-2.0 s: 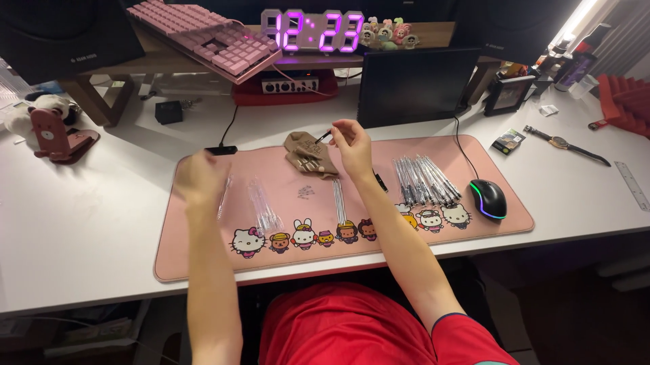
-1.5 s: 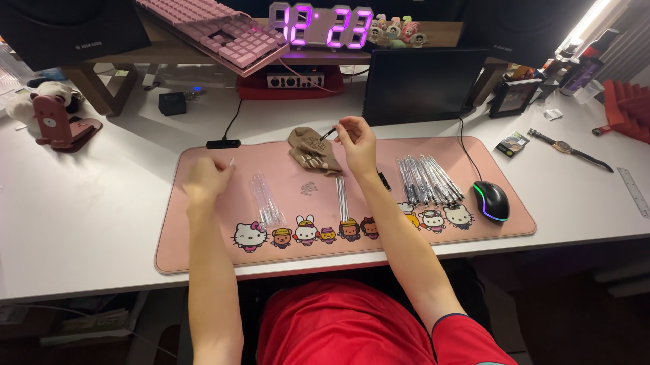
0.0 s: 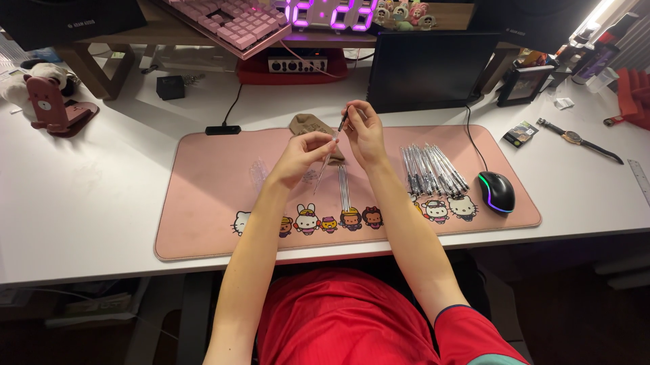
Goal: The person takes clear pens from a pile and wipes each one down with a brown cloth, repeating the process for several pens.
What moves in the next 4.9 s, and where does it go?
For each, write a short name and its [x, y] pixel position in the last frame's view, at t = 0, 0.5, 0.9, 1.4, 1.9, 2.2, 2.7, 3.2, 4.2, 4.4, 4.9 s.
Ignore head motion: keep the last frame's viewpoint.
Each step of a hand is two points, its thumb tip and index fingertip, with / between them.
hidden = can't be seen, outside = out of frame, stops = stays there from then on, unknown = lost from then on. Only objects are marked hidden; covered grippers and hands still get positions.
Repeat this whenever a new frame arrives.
clear pen barrel: [324, 165] [323, 167] [323, 167] [323, 168] [323, 166] [320, 161] [315, 155] stops
small black pen insert: [343, 121] [341, 120] [345, 125] [344, 125] [340, 129] [333, 130] [328, 128] [326, 126] [323, 126] hidden hidden
left hand: [337, 144]/[336, 138] [336, 146]/[336, 138] [337, 147]/[336, 140] [338, 148]/[337, 140] [337, 147]/[337, 141] [330, 139]/[333, 135] [326, 131]/[329, 131] [326, 130]/[328, 130] [324, 131]/[326, 129] [326, 131]/[328, 129] [330, 134]/[331, 131]
right hand: [351, 107]/[350, 103] [351, 107]/[352, 105] [351, 107]/[352, 107] [350, 107]/[352, 108] [343, 110]/[346, 111] [334, 115]/[337, 115] [330, 117]/[329, 118] [330, 117]/[325, 114] [325, 121]/[320, 116] [322, 125]/[317, 123] [330, 119]/[326, 117]

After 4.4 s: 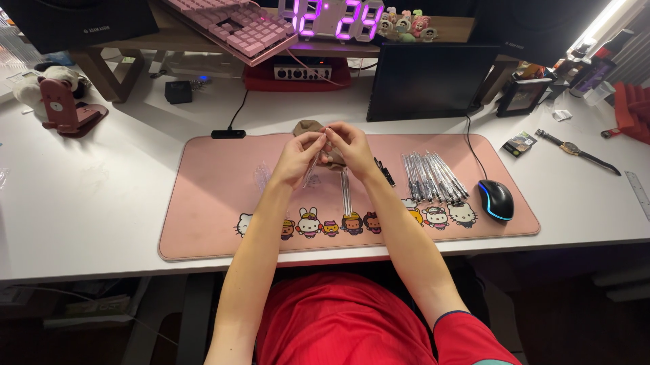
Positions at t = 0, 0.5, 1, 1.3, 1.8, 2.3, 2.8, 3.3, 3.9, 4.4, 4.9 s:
clear pen barrel: [315, 159] [319, 157] [310, 121] [301, 131] [305, 132] [308, 133] [323, 135] [302, 129] [322, 146] stops
left hand: [328, 136]/[330, 135] [332, 140]/[334, 137] [295, 119]/[299, 119] [292, 123]/[302, 124] [294, 121]/[305, 124] [304, 124]/[312, 128] [313, 126]/[326, 131] [308, 124]/[312, 124] [324, 134]/[336, 140] stops
right hand: [325, 131]/[320, 129] [332, 126]/[328, 124] [341, 121]/[341, 120] [318, 149]/[320, 136] [335, 130]/[316, 130] [336, 125]/[318, 122] [344, 118]/[340, 119] [329, 128]/[320, 128] [332, 126]/[328, 113] [336, 122]/[331, 109] [323, 133]/[325, 110]

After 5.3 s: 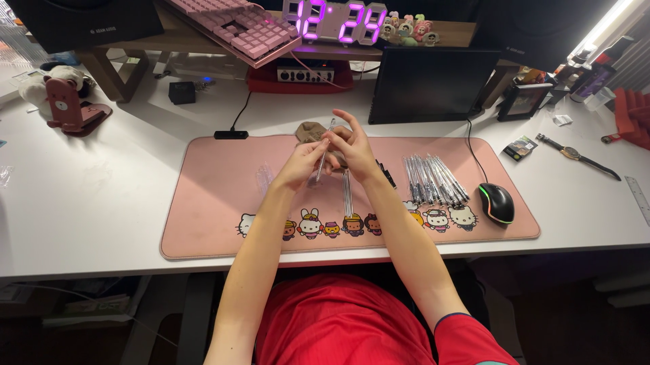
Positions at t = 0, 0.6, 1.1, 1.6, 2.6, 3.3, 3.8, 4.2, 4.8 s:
clear pen barrel: [325, 150] [322, 126] [297, 129] [308, 129] [442, 181] hidden hidden hidden hidden
brown cloth: [318, 139] [318, 139] [318, 139] [318, 139] [318, 139] [318, 139] [319, 140] [336, 127] [331, 128]
clear pen barrel: hidden hidden hidden hidden hidden hidden [242, 175] [307, 116] [322, 118]
left hand: [330, 140]/[340, 147] [314, 131]/[311, 125] [280, 119]/[284, 122] [293, 120]/[295, 123] [316, 146]/[320, 140] [258, 187]/[248, 190] [245, 179]/[236, 190] [303, 120]/[307, 117] [320, 127]/[317, 122]
right hand: [326, 136]/[333, 109] [347, 119]/[347, 114] [326, 136]/[324, 128] [325, 138]/[323, 127] [438, 168]/[443, 166] [357, 163]/[363, 154] [324, 143]/[326, 142] [345, 120]/[345, 119] [329, 125]/[326, 118]

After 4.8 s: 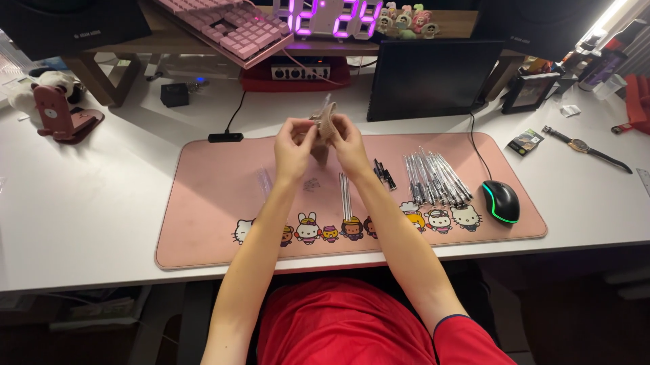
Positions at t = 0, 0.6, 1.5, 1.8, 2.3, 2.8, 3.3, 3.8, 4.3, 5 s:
clear pen barrel: [318, 118] [328, 130] [327, 131] [326, 133] [307, 132] [302, 127] [286, 113] [323, 134] [330, 129] [332, 132]
left hand: [316, 127]/[313, 123] [323, 139]/[314, 137] [324, 137]/[316, 140] [327, 139]/[321, 140] [304, 125]/[303, 131] [316, 127]/[317, 121] [295, 122]/[301, 125] [326, 137]/[318, 132] [323, 139]/[324, 141] [326, 140]/[325, 146]
right hand: [326, 125]/[322, 118] [334, 121]/[330, 113] [328, 123]/[325, 120] [341, 120]/[338, 122] [345, 113]/[343, 115] [340, 115]/[338, 114] [336, 119]/[335, 115] [336, 121]/[334, 122] [330, 124]/[327, 124] [350, 114]/[344, 111]

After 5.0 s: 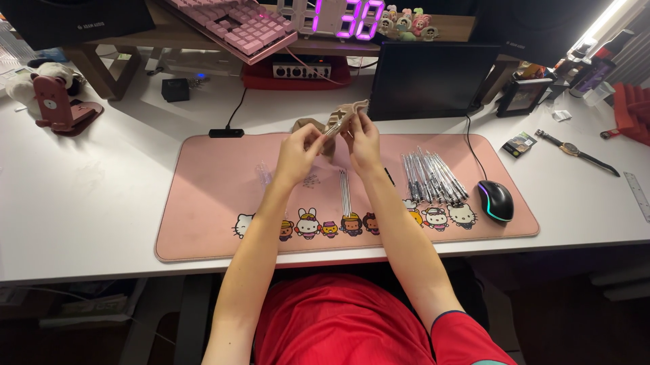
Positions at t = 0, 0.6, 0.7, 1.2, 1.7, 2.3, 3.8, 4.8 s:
clear pen barrel: [333, 129] [330, 136] [330, 134] [332, 128] [327, 131] [328, 135] [311, 123] [314, 128]
left hand: [328, 136]/[326, 142] [328, 137]/[327, 143] [328, 136]/[328, 141] [327, 135]/[325, 138] [327, 136]/[324, 135] [323, 134]/[324, 143] [313, 124]/[312, 123] [319, 128]/[317, 123]

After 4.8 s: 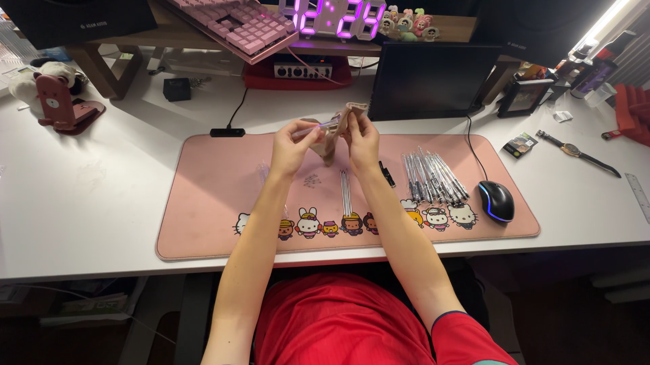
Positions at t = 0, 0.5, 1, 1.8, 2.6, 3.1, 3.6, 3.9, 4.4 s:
brown cloth: [334, 130] [337, 127] [336, 127] [335, 128] [305, 133] [315, 134] stops
clear pen barrel: [316, 128] [327, 141] [325, 142] [326, 141] [281, 98] [278, 98] [279, 100] [282, 101] [314, 112]
left hand: [321, 128]/[318, 123] [328, 141]/[326, 142] [327, 143]/[325, 140] [329, 142]/[326, 140] [280, 109]/[282, 107] [278, 111]/[281, 109] [278, 111]/[282, 109] [280, 112]/[283, 110] [310, 123]/[313, 120]
right hand: [348, 111]/[345, 111] [351, 112]/[348, 115] [346, 112]/[344, 111] [345, 112]/[341, 114] [306, 135]/[304, 128] [310, 174]/[310, 171] [312, 171]/[313, 163] [314, 161]/[313, 154] [343, 129]/[333, 121]

